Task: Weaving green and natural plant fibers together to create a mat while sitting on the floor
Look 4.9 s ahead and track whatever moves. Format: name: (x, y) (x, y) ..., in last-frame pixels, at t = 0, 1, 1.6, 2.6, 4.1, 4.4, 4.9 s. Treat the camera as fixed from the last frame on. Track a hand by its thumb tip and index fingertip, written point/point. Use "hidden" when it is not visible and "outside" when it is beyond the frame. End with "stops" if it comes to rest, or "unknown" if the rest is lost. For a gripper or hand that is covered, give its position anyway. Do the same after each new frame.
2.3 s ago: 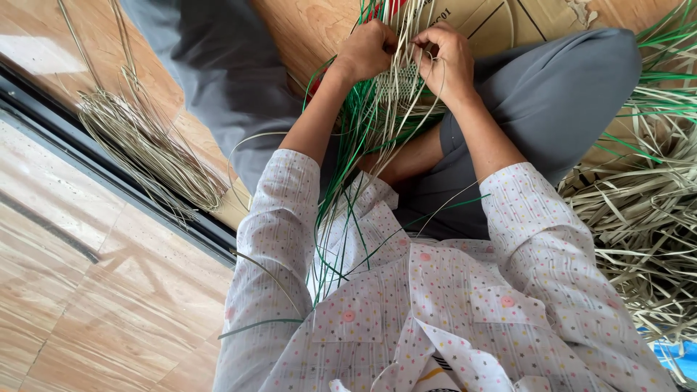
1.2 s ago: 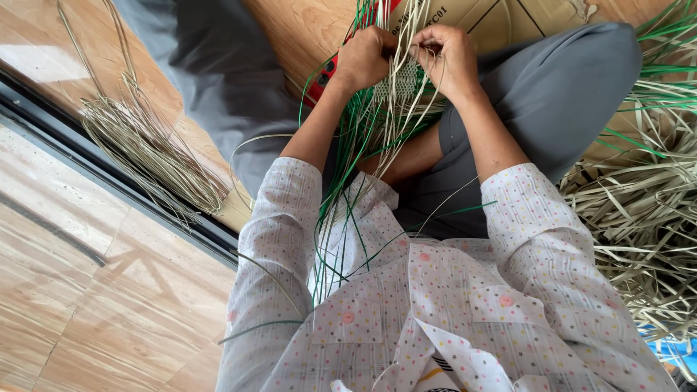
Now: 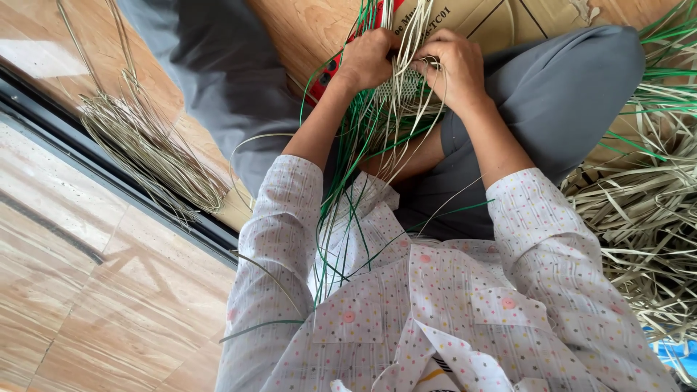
left hand: (382, 59)/(399, 63) (400, 57)/(406, 61) (393, 61)/(395, 67) (385, 61)/(396, 65) (413, 61)/(413, 66) (408, 61)/(414, 64) (409, 60)/(418, 59)
right hand: (409, 66)/(416, 56) (419, 68)/(414, 55) (409, 77)/(409, 69) (411, 79)/(415, 69) (417, 73)/(418, 65) (421, 77)/(416, 68) (425, 48)/(418, 41)

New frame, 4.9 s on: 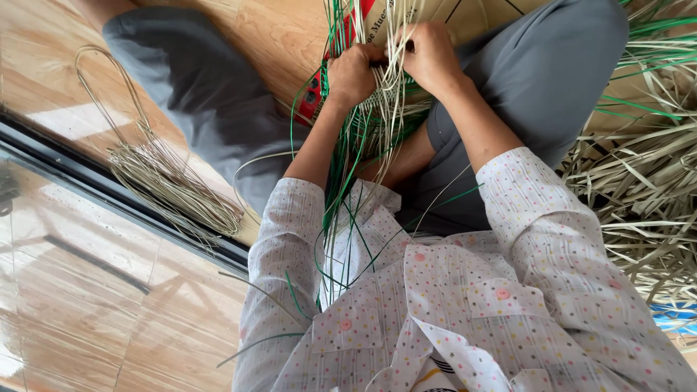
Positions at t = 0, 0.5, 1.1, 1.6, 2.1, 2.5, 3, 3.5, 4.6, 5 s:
left hand: (383, 64)/(393, 62) (373, 69)/(386, 72) (385, 68)/(387, 70) (371, 72)/(388, 68) (370, 71)/(385, 74) (375, 66)/(386, 74) (375, 69)/(395, 70) (383, 69)/(388, 69) (374, 76)/(387, 73) (382, 74)/(386, 74)
right hand: (396, 50)/(388, 45) (396, 64)/(394, 50) (399, 52)/(409, 49) (400, 96)/(401, 107) (401, 129)/(400, 133) (415, 88)/(411, 87) (413, 67)/(421, 68) unknown

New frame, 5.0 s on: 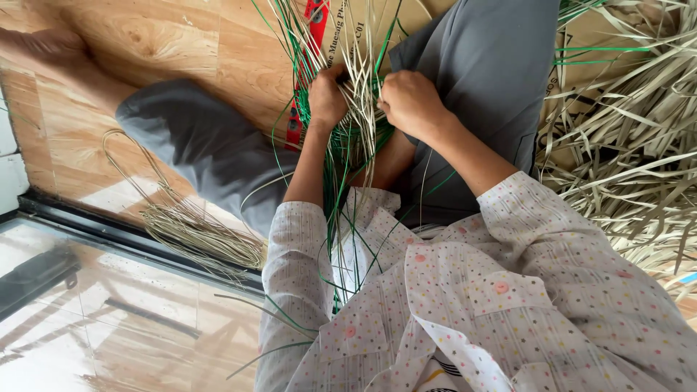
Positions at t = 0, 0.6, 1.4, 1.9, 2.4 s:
green and natural fiber weaving: (348, 117) (348, 116) (349, 110) (355, 105) (356, 89)
left hand: (347, 83)/(351, 82) (346, 81)/(351, 85) (353, 76)/(356, 79) (363, 66)/(365, 58) (358, 62)/(368, 56)
right hand: (378, 100)/(397, 110) (357, 51)/(375, 59) (375, 71)/(382, 65) unknown

